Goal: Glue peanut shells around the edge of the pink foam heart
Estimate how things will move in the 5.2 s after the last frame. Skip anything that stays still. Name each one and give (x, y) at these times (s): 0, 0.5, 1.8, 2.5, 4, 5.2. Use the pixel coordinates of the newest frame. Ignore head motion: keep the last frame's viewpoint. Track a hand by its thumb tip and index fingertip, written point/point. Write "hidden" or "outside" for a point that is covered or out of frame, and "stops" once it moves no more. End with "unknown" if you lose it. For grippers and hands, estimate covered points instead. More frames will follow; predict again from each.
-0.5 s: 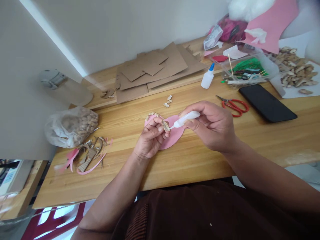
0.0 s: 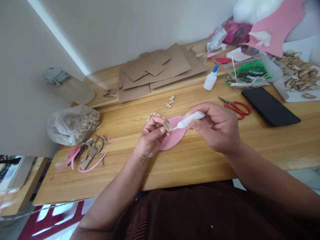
white glue bottle with uncapped nozzle: (191, 119) (193, 108) (193, 99) (230, 78) hidden (209, 63)
peanut shell half: (167, 125) (166, 124) (162, 122) (162, 122) (161, 120) (160, 124)
left hand: (168, 128)/(164, 125) (165, 126)/(163, 122) (161, 126)/(159, 121) (161, 126)/(159, 120) (161, 124)/(157, 120) (158, 126)/(156, 121)
right hand: (188, 122)/(187, 118) (194, 107)/(192, 105) (192, 106)/(197, 100) (224, 82)/(232, 79) unknown

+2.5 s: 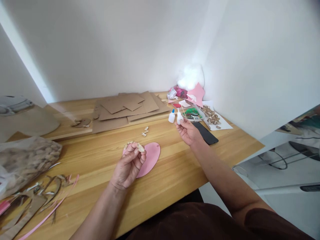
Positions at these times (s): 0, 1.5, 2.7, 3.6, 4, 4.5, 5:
white glue bottle with uncapped nozzle: (179, 118) hidden (177, 106) stops

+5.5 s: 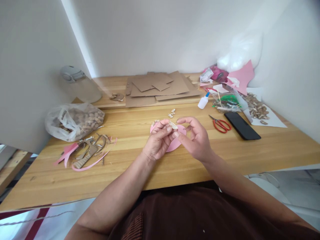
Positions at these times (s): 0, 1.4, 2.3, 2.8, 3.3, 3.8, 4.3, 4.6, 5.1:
peanut shell half: (174, 125) (177, 129) (169, 124) (160, 121) (147, 121) (147, 125) (151, 128) (150, 132) (156, 141)
pink foam heart: (173, 141) (173, 141) (173, 141) (168, 134) (165, 134) (166, 136) (164, 134) (163, 135) (159, 135)
left hand: (173, 127)/(168, 123) (177, 133)/(173, 125) (170, 126)/(163, 120) (164, 123)/(155, 117) (150, 124)/(142, 118) (151, 129)/(145, 121) (155, 135)/(152, 125) (153, 138)/(153, 130) (155, 142)/(159, 138)
right hand: (176, 132)/(178, 124) (183, 130)/(178, 124) (191, 132)/(189, 132) (165, 156)/(160, 146) (157, 150)/(158, 126) (182, 141)/(168, 128) (178, 129)/(178, 127) (170, 124)/(165, 123) (168, 125)/(164, 119)

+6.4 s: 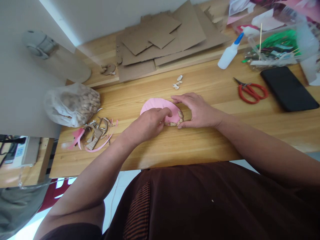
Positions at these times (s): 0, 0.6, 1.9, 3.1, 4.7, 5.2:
left hand: (160, 122)/(170, 118) (160, 122)/(169, 119) (162, 120)/(169, 120) (161, 122)/(166, 121) (162, 122)/(168, 125) (163, 122)/(168, 125)

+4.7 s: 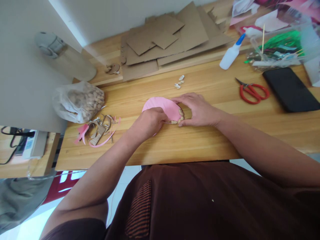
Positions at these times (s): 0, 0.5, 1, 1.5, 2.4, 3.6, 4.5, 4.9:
left hand: (163, 120)/(169, 123) (164, 120)/(169, 123) (166, 121)/(169, 124) (163, 121)/(167, 125) (160, 124)/(165, 126) (162, 126)/(170, 123) (161, 124)/(168, 109) (159, 122)/(164, 106)
right hand: (177, 125)/(170, 101) (177, 125)/(170, 102) (177, 125)/(171, 101) (177, 126)/(170, 103) (184, 120)/(174, 106) (184, 116)/(174, 108) (184, 111)/(176, 110) (178, 127)/(167, 129)

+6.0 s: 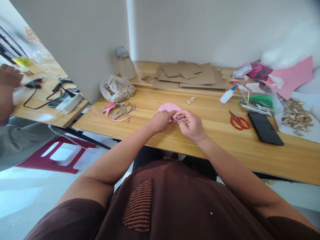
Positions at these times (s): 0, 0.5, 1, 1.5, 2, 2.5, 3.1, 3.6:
right hand: (180, 122)/(176, 117) (177, 126)/(176, 129) (181, 124)/(177, 130) (183, 125)/(175, 132) (182, 126)/(173, 132) (182, 126)/(174, 134) (182, 125)/(175, 136) (182, 126)/(174, 136)

